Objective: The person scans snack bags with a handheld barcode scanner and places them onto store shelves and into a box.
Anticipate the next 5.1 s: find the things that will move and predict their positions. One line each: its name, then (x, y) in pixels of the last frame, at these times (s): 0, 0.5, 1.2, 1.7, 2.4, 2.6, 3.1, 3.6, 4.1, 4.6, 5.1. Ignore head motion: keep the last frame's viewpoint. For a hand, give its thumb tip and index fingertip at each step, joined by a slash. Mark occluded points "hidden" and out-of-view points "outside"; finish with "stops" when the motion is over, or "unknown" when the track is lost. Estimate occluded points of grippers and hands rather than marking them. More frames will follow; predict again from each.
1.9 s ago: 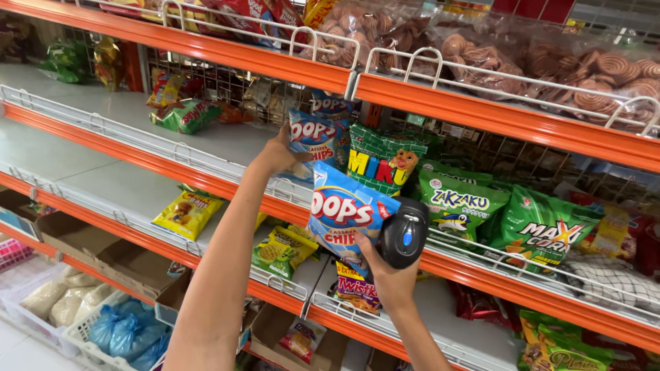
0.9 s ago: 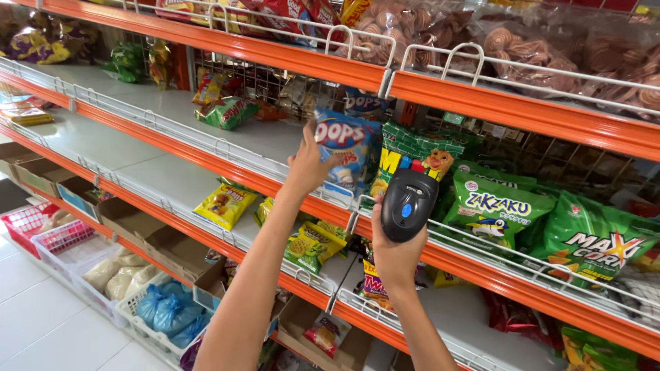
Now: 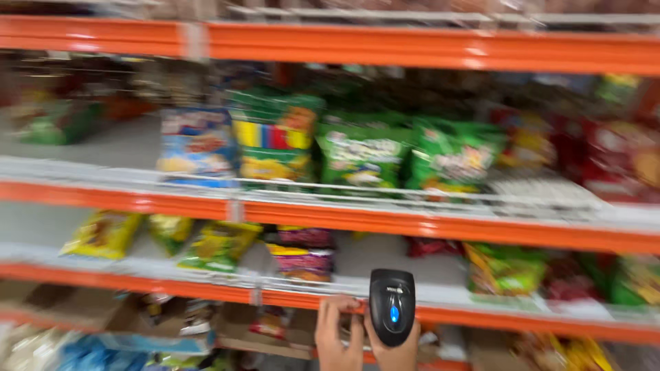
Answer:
black handheld barcode scanner: (393, 305) outside outside outside outside outside outside outside outside outside (347, 319)
blue Oops chips bag: hidden outside outside outside outside outside outside outside (371, 369) outside (254, 317)
left hand: (357, 317)/(355, 304) outside outside outside outside outside outside outside outside/(365, 365) outside/(321, 359) (268, 345)/(245, 309)
right hand: (366, 313)/(374, 301) outside outside outside outside outside outside outside outside outside (324, 354)/(321, 340)

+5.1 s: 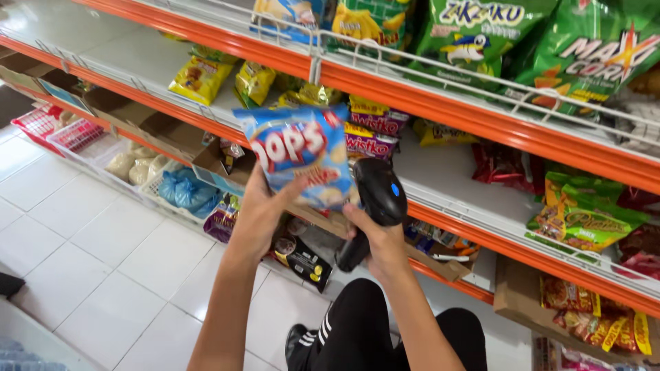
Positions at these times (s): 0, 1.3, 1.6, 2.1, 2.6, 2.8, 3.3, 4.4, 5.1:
black handheld barcode scanner: (379, 194) (321, 112) (327, 114) (361, 149) outside outside outside outside outside
blue Oops chips bag: (300, 155) outside outside outside stops
left hand: (305, 180)/(295, 150) outside outside (277, 18)/outside (530, 369)/(538, 352) outside outside outside outside
right hand: (349, 212)/(351, 203) (298, 136)/(308, 132) (302, 138)/(311, 135) (336, 168)/(344, 165) outside outside outside outside outside

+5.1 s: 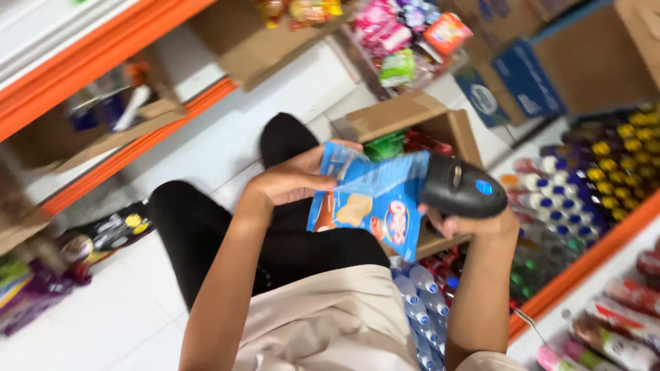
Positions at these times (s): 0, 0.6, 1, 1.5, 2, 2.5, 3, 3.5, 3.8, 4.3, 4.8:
black handheld barcode scanner: (461, 190) (241, 221) (209, 251) (211, 247) (119, 182) (89, 208) outside hidden hidden hidden hidden
blue Oops chips bag: (370, 199) (197, 152) (180, 158) (171, 165) (80, 206) (11, 274) outside hidden hidden hidden hidden
left hand: (334, 180)/(355, 147) (177, 210)/(159, 203) (164, 214)/(143, 210) (165, 218)/(142, 219) (125, 278)/(89, 280) (18, 308)/outside outside unknown
right hand: (449, 228)/(429, 190) (232, 253)/(230, 242) (194, 284)/(198, 278) (196, 278)/(198, 268) (91, 237)/(86, 190) (69, 239)/(53, 211) outside unknown

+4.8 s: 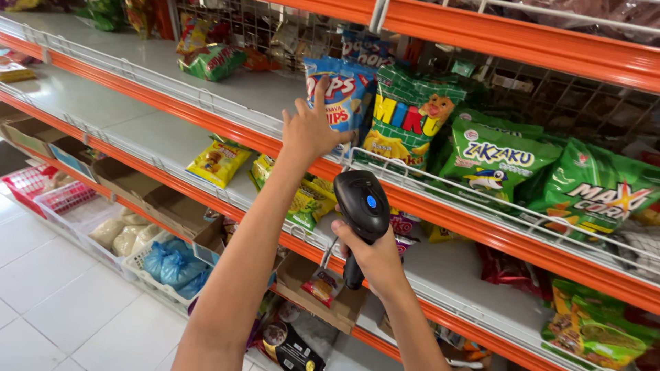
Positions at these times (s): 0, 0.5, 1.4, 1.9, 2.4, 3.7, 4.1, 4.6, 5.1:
black handheld barcode scanner: (363, 204) (372, 204) hidden hidden hidden outside outside outside outside
left hand: (355, 139)/(322, 76) (358, 146)/(326, 82) (423, 155)/(412, 112) unknown
right hand: (336, 226)/(340, 212) (344, 224)/(349, 209) (405, 169)/(411, 164) unknown

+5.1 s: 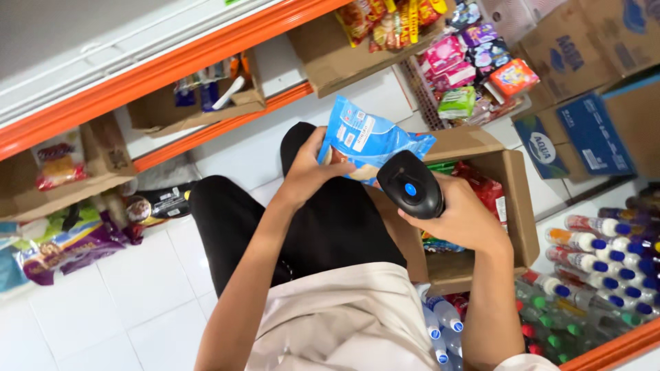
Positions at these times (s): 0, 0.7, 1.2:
black handheld barcode scanner: (410, 184) (348, 171) (261, 123)
blue Oops chips bag: (368, 144) (309, 134) (205, 167)
left hand: (354, 168)/(346, 138) (306, 169)/(288, 139) (195, 224)/(193, 227)
right hand: (405, 214)/(407, 190) (340, 204)/(348, 179) (249, 152)/(235, 140)

